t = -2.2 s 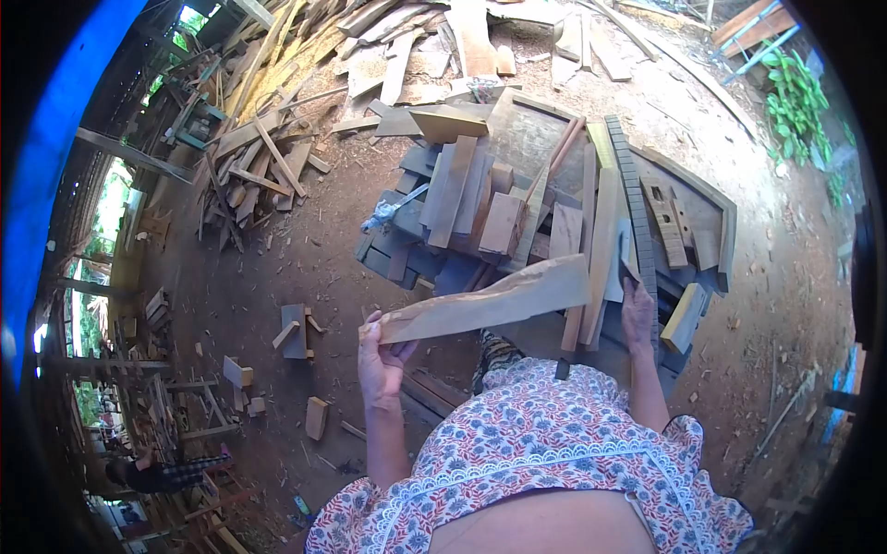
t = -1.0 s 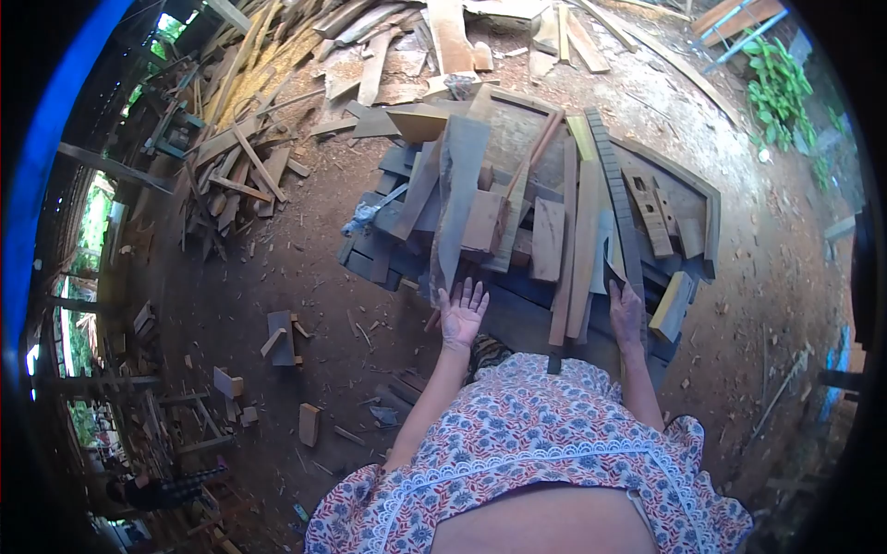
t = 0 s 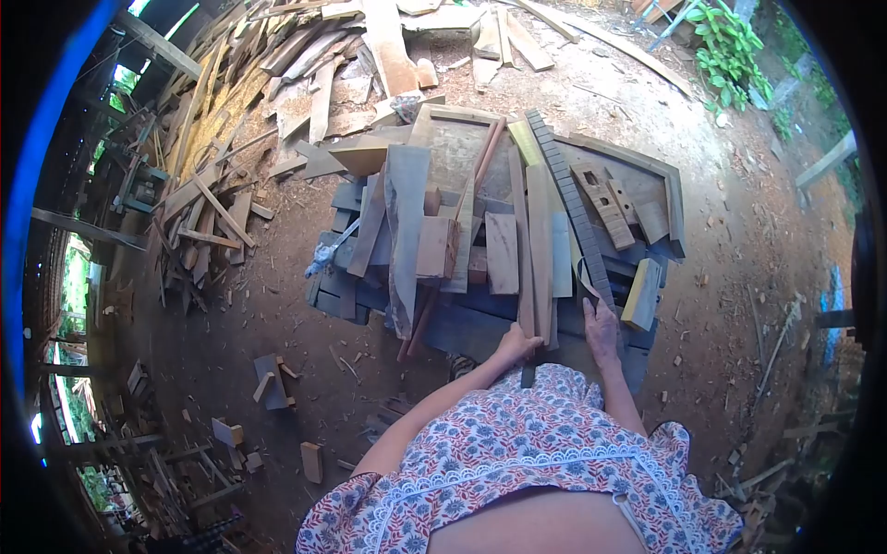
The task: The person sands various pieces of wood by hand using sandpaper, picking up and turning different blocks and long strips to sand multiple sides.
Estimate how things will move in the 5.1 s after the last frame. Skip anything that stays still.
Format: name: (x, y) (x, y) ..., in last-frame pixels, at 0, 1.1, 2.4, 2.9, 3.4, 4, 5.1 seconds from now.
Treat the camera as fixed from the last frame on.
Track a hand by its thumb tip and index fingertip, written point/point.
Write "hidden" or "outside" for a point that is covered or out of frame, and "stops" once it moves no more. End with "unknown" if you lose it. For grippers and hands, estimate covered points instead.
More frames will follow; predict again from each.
dark sandpaper sheet: (586, 284) (492, 229) (481, 265) (353, 346) (380, 320) (422, 324) (562, 279)
long thin wood strip: (524, 247) (380, 336) (309, 370) (329, 357) (304, 371) (339, 365) (381, 241)
left hand: (544, 337)/(521, 332) (356, 403)/(366, 392) (253, 404)/(263, 392) (270, 418)/(276, 398) (276, 416)/(266, 384) (282, 423)/(264, 391) (375, 338)/(376, 334)
right hand: (587, 299)/(591, 286) (502, 256)/(485, 241) (493, 294)/(479, 275) (399, 385)/(360, 391) (421, 352)/(385, 344) (450, 339)/(425, 323) (568, 298)/(568, 286)

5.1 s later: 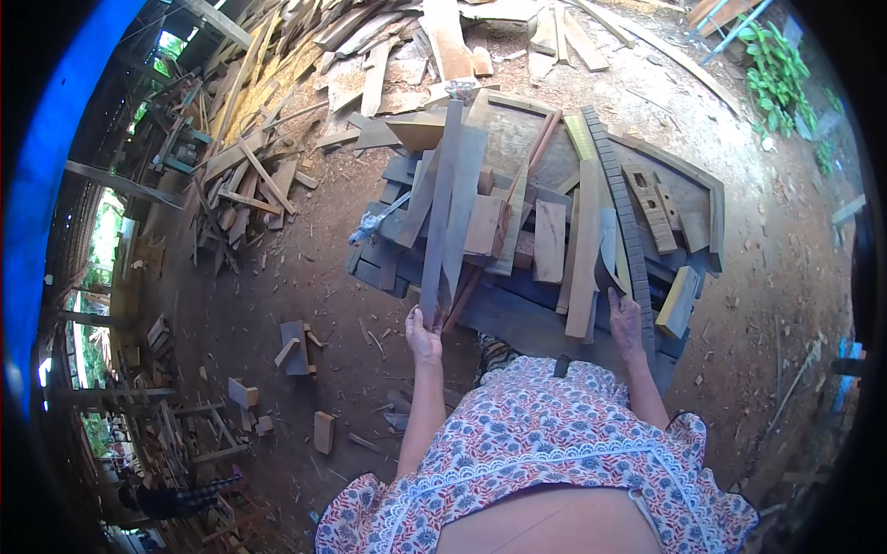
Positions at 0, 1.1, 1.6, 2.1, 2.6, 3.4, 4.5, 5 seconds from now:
dark sandpaper sheet: (608, 270) (643, 286) (625, 270) (608, 262) (505, 239) (564, 228) (458, 240) (473, 250)
thick wooden bar: (586, 249) (584, 246) (532, 227) (485, 259) (482, 258) (501, 265) (494, 234) (452, 261)
left hand: (414, 309)/(416, 305) (575, 310)/(578, 314) (473, 250)/(490, 259) (391, 252)/(421, 268) (385, 253)/(423, 268) (431, 302)/(453, 274) (413, 272)/(415, 272) (408, 281)/(396, 273)
right hand: (612, 289)/(613, 278) (640, 302)/(644, 291) (622, 289)/(626, 281) (609, 279)/(608, 268) (530, 269)/(511, 254) (569, 248)/(563, 237) (483, 282)/(460, 264) (498, 289)/(478, 272)

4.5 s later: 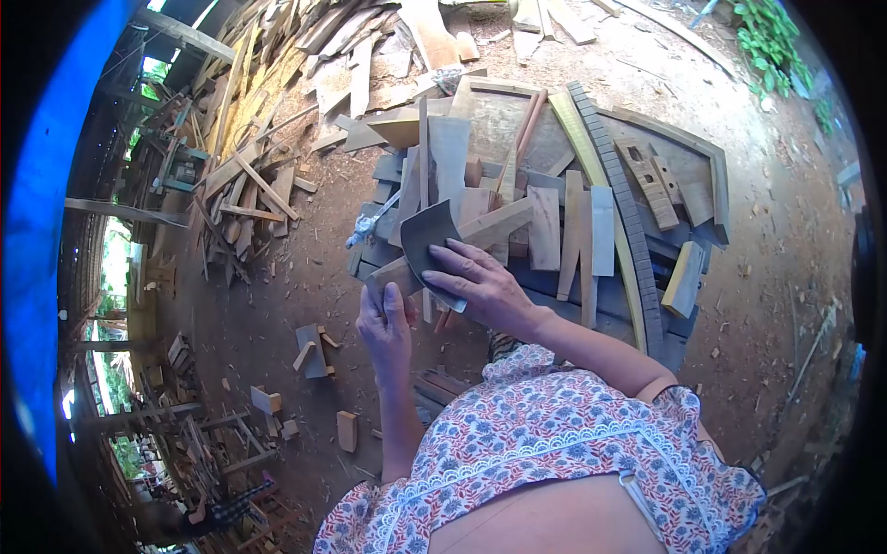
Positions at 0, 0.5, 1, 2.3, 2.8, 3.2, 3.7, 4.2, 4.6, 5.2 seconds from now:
dark sandpaper sheet: (432, 245) (452, 252) (580, 249) (608, 267) (613, 269) (589, 291) (548, 324) (530, 329) (563, 319) (563, 299)
thick wooden bar: (468, 235) (434, 266) (416, 251) (462, 215) stops
short pale grey board: (603, 231) (603, 231) (603, 231) (603, 231) (606, 238) (608, 243) (552, 295) (542, 289) (553, 285) (554, 330)
left hand: (389, 283)/(395, 281) (386, 292)/(377, 283) (333, 321)/(348, 312) (485, 322)/(496, 322) (466, 334)/(480, 334) (464, 329)/(481, 331) (542, 297)/(557, 309) (545, 299)/(552, 315) (554, 293)/(568, 300) (545, 329)/(557, 335)
right hand: (464, 284)/(436, 271) (482, 289)/(458, 274) (581, 261)/(578, 247) (588, 281)/(599, 251) (593, 276)/(601, 245) (616, 268)/(627, 239) (542, 337)/(553, 308) (510, 359)/(521, 315) (576, 349)/(556, 327) (582, 318)/(563, 308)

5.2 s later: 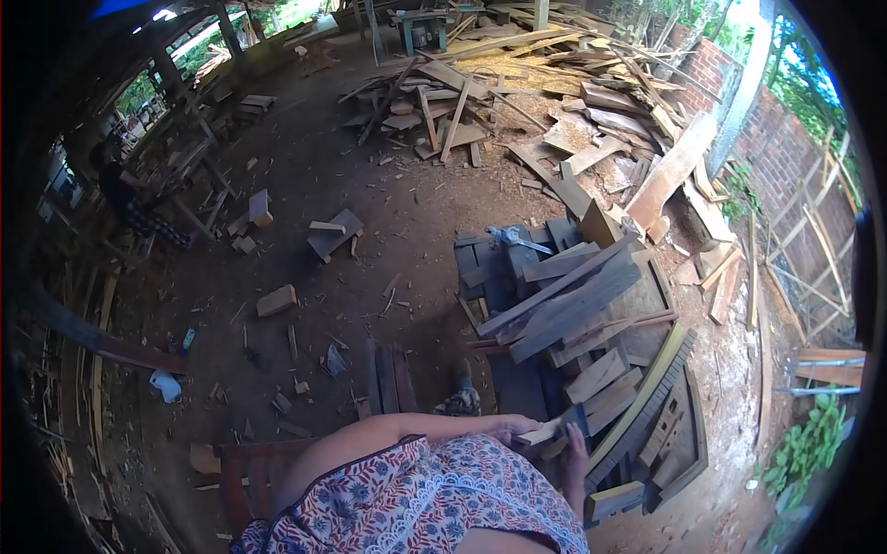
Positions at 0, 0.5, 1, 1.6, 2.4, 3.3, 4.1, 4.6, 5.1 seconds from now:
dark sandpaper sheet: (574, 422) (567, 417) (585, 425) (637, 407) (556, 421) (629, 466) (610, 482) (579, 386) (580, 376)
short pale grey board: (543, 432) (539, 429) (548, 421) (564, 415) (579, 371) (579, 293) (567, 299) stops
flat straight wood slat: (614, 407) (614, 407) (614, 407) (614, 407) (614, 407) (614, 407) (599, 420) (603, 375) (562, 381)
left hand: (542, 426)/(543, 437) (547, 418)/(549, 429) (550, 410)/(547, 428) (563, 397)/(568, 418) (566, 377)/(579, 377) (576, 283)/(577, 268) (563, 456)/(553, 459) (568, 378)/(557, 386) (559, 382)/(546, 383)
right hand: (568, 445)/(569, 427) (563, 442)/(564, 423) (570, 435)/(574, 420) (621, 434)/(634, 411) (563, 443)/(557, 428) (612, 486)/(628, 469) (601, 488)/(615, 476) (575, 418)/(578, 392) (573, 406)/(580, 380)

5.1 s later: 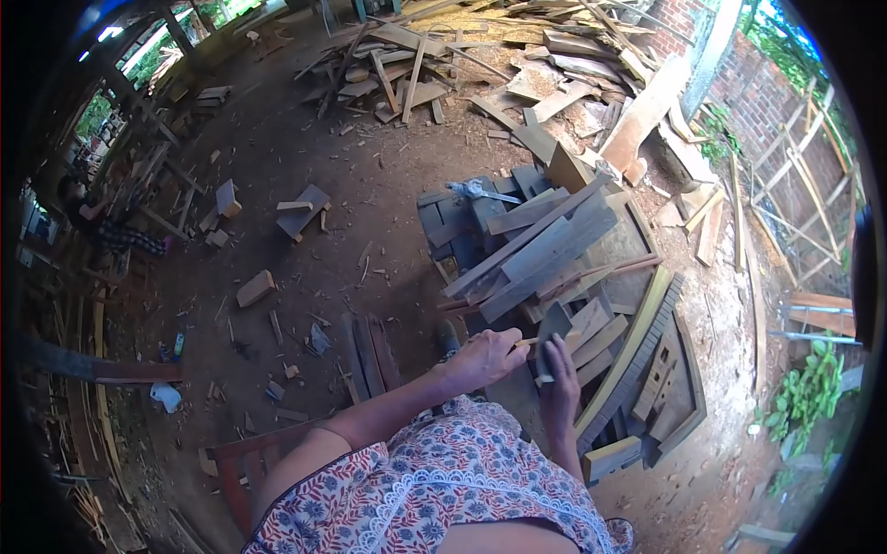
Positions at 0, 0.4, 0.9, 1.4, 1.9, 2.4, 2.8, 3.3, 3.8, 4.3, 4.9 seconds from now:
dark sandpaper sheet: (552, 337) (565, 335) (577, 364) (566, 347) (536, 335) (605, 394) (588, 413) (601, 440) (600, 418) (592, 424) (593, 415)
flat straight wood slat: (534, 342) (537, 351) (553, 349) (540, 335) (551, 338) (539, 235) (555, 235) (547, 233) stops
left hand: (526, 346)/(513, 347) (523, 346)/(522, 337) (544, 363)/(543, 343) (522, 332)/(510, 341) (505, 337)/(497, 349) (499, 253)/(503, 261) (511, 267)/(506, 258) (552, 380)/(543, 383) (556, 391)/(544, 377) (555, 398)/(546, 377) (561, 348)/(556, 354)
right hand: (548, 369)/(551, 342) (561, 370)/(565, 343) (569, 388)/(580, 362) (562, 380)/(570, 353) (547, 365)/(542, 341) (591, 424)/(600, 404) (577, 440)/(591, 423) (592, 446)/(606, 432) (589, 432)/(599, 421) (586, 433)/(593, 423) (591, 416)/(598, 403)

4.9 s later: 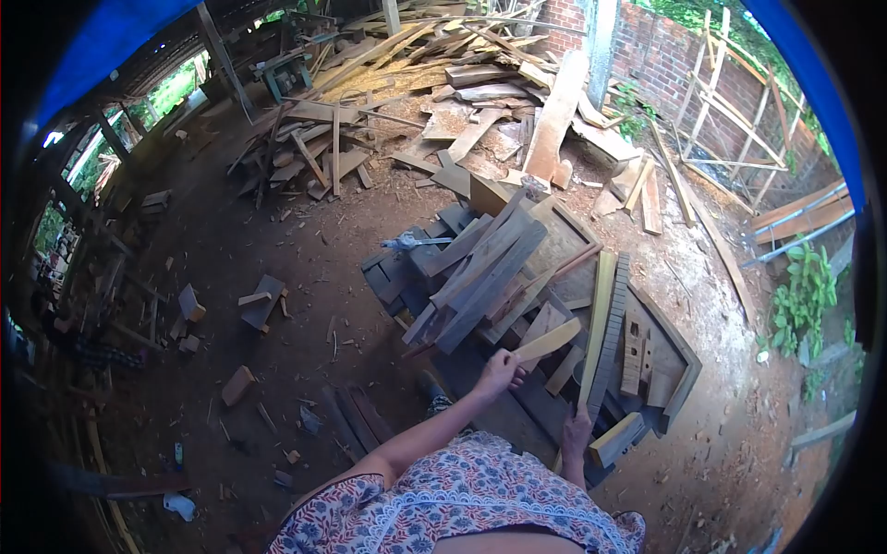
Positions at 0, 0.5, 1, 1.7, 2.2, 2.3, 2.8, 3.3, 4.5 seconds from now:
dark sandpaper sheet: (575, 406) (506, 347) (509, 344) (545, 351) (546, 353) (511, 338) (503, 342) (568, 398) (571, 457)
curved wood slat: (546, 342) (493, 349) (491, 340) (498, 348) (504, 344) (496, 346) (502, 352) (492, 336) (495, 261)
left hand: (519, 355)/(518, 362) (475, 345)/(469, 349) (465, 335)/(460, 342) (462, 350)/(463, 345) (474, 354)/(470, 337) (474, 358)/(469, 341) (461, 365)/(467, 351) (433, 345)/(434, 339) (529, 408)/(530, 399)
right hand: (573, 407)/(576, 393) (513, 377)/(505, 357) (512, 374)/(507, 353) (552, 373)/(548, 357) (548, 374)/(544, 354) (527, 368)/(520, 345) (528, 365)/(518, 348) (571, 414)/(572, 396) (556, 476)/(566, 471)

